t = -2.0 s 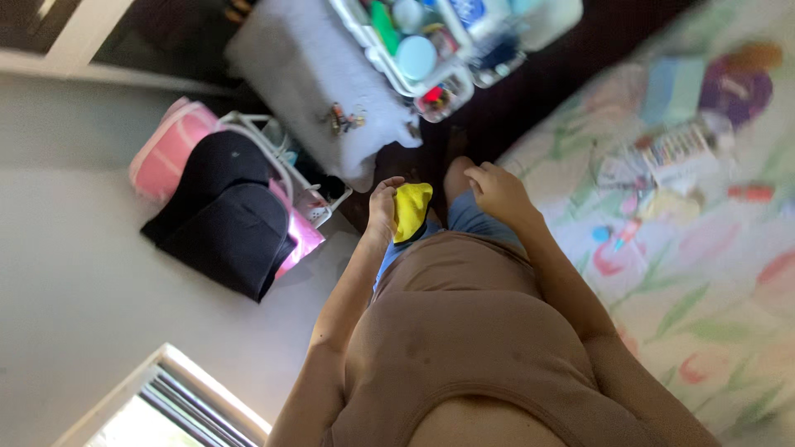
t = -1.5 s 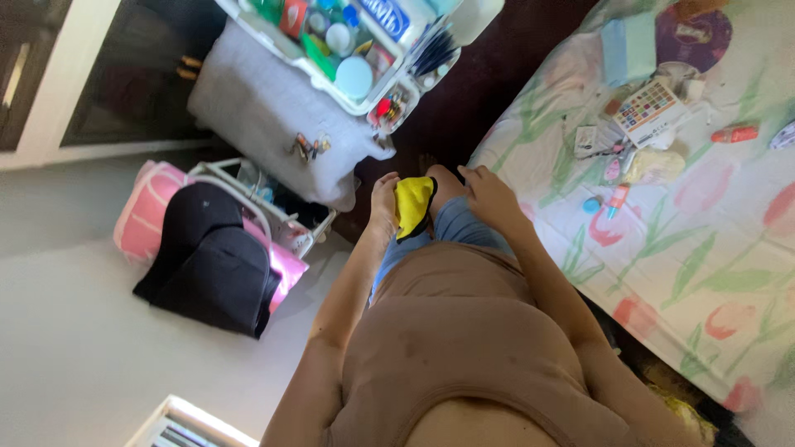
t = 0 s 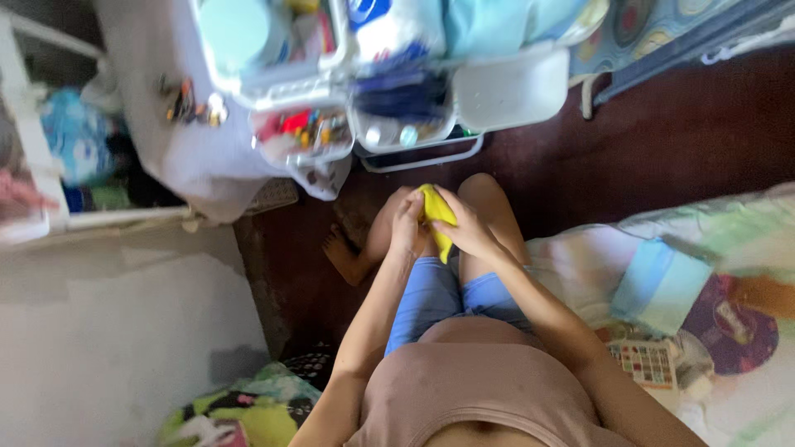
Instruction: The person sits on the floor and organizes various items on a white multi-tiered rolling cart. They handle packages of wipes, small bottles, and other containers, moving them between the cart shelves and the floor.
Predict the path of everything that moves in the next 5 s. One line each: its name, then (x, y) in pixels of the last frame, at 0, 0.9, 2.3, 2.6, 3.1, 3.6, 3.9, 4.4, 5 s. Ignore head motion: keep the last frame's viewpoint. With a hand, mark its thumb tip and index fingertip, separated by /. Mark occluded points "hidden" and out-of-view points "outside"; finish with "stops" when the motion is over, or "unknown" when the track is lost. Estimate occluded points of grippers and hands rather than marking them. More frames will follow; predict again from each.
yellow cloth with black trim: (437, 219) (678, 307) (667, 343) stops
yellow and teal baby wipes packs: hidden (487, 164) (487, 164) (487, 164) hidden hidden hidden (469, 219) (461, 233)
left hand: (417, 196)/(423, 193) (661, 323)/(678, 285) (565, 264)/(558, 240) (496, 254)/(493, 235) (459, 197)/(456, 185) (472, 171)/(445, 148) (467, 165)/(452, 156) (446, 205)/(446, 186) (446, 226)/(433, 206)
right hand: (435, 223)/(438, 188) (657, 312)/(673, 283) (650, 264)/(720, 240) (547, 239)/(554, 207) (481, 137)/(486, 114) (487, 131)/(486, 121) (492, 152)/(495, 135) (479, 133)/(478, 126) (474, 146)/(477, 125)

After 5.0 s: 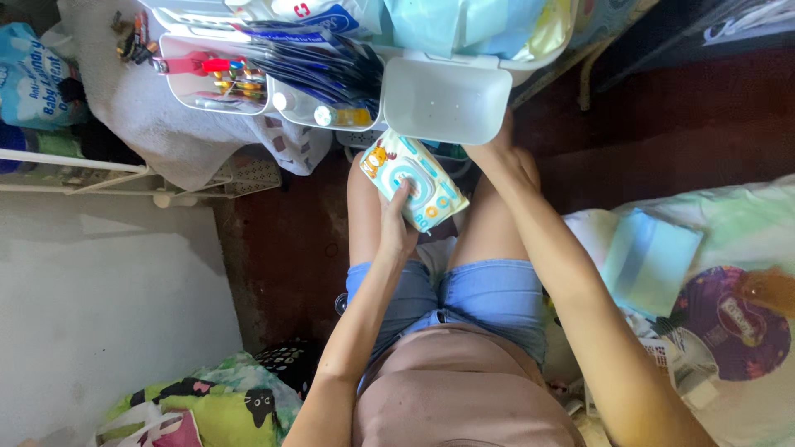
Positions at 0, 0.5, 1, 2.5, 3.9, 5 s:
yellow and teal baby wipes packs: (414, 181) (517, 199) (545, 230) (639, 300) stops
light blue soft packet: (652, 262) (652, 262) (636, 223) (687, 345) stops
left hand: (405, 182)/(398, 164) (467, 202)/(477, 167) (499, 198)/(524, 199) (563, 269)/(570, 267) (552, 353)/(567, 342) outside
right hand: (450, 109)/(456, 87) (515, 240)/(536, 211) (577, 232)/(643, 205) (563, 335)/(566, 324) (664, 418)/(678, 412) outside

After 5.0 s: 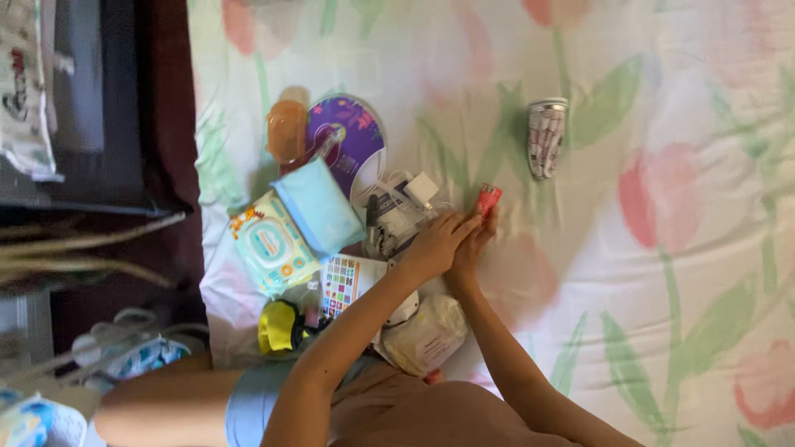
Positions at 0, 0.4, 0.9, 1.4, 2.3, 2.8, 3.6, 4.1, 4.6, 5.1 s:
small red bottle: (487, 202) (426, 193) (131, 338) outside outside outside outside outside outside outside
left hand: (458, 241)/(479, 217) (415, 251)/(428, 216) (211, 319)/(128, 303) outside outside outside outside outside outside outside
right hand: (452, 221)/(478, 205) (413, 218)/(422, 187) (156, 336)/(135, 315) outside outside outside outside outside outside outside

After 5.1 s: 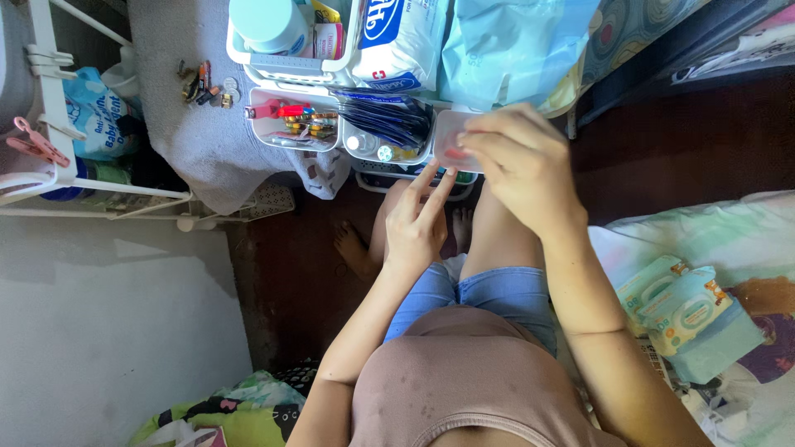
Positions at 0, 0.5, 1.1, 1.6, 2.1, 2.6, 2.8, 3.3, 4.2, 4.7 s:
small red bottle: (457, 154) (455, 143) outside outside outside outside outside outside hidden hidden
left hand: (430, 202)/(452, 170) (435, 194)/(447, 162) outside unknown
right hand: (470, 147)/(467, 136) (475, 145)/(458, 129) outside unknown

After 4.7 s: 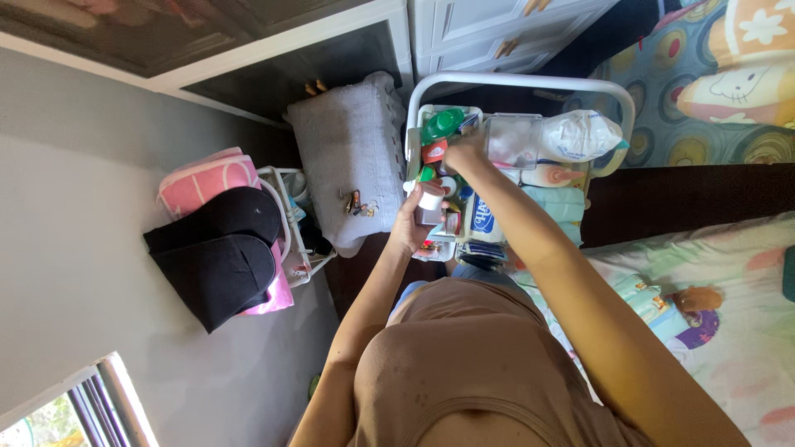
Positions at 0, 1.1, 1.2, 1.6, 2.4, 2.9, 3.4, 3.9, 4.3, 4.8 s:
small white and blue box: (430, 207) (436, 215) (433, 215) (428, 216) (429, 218) (430, 219) (430, 217) (441, 219) (465, 247) (492, 280)
small white bottle with pink end: hidden (440, 185) (434, 188) (429, 190) (429, 192) (429, 191) (431, 191) (461, 197) (504, 230) (530, 268)
left hand: (416, 185)/(436, 183) (423, 195)/(442, 173) (426, 197)/(440, 177) (411, 192)/(434, 184) (410, 193)/(432, 183) (412, 194)/(431, 185) (415, 193)/(437, 186) (443, 207)/(454, 189) (487, 241)/(493, 219) (522, 267)/(527, 255)
right hand: (451, 165)/(453, 148) (445, 199)/(444, 202) (443, 201)/(436, 202) (457, 170)/(456, 166) (440, 152)/(454, 140) (448, 159)/(457, 137) (472, 173)/(466, 164) (524, 209)/(463, 220) (519, 247)/(528, 233) (572, 269)/(581, 261)

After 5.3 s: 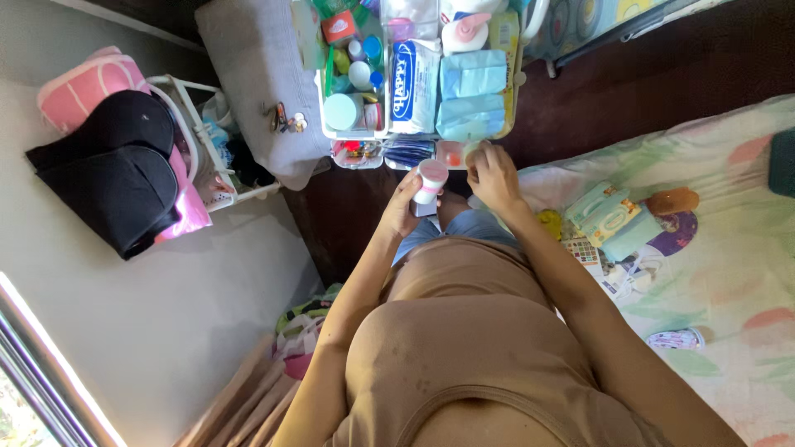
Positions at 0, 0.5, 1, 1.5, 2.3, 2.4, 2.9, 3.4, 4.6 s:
small white and blue box: (425, 206) (429, 207) (448, 203) (438, 192) (439, 189) (440, 188) (442, 188) (442, 187) (436, 192)
small white bottle with pink end: (432, 176) (443, 183) (461, 175) (463, 158) (469, 157) (471, 154) (474, 154) hidden (463, 154)
small white container: (472, 154) (495, 177) (485, 181) hidden hidden hidden hidden hidden (449, 173)
left hand: (417, 178)/(433, 165) (430, 181)/(443, 173) (456, 191)/(460, 179) (454, 196)/(450, 162) (456, 193)/(450, 157) (458, 191)/(452, 154) (457, 192)/(452, 156) (458, 191)/(455, 154) (448, 198)/(431, 164)
right hand: (472, 172)/(473, 160) (494, 174)/(485, 163) (463, 191)/(473, 164) (466, 172)/(467, 159) (473, 172)/(475, 163) (472, 178)/(473, 161) (470, 175)/(465, 155) (473, 171)/(471, 159) (453, 177)/(456, 166)

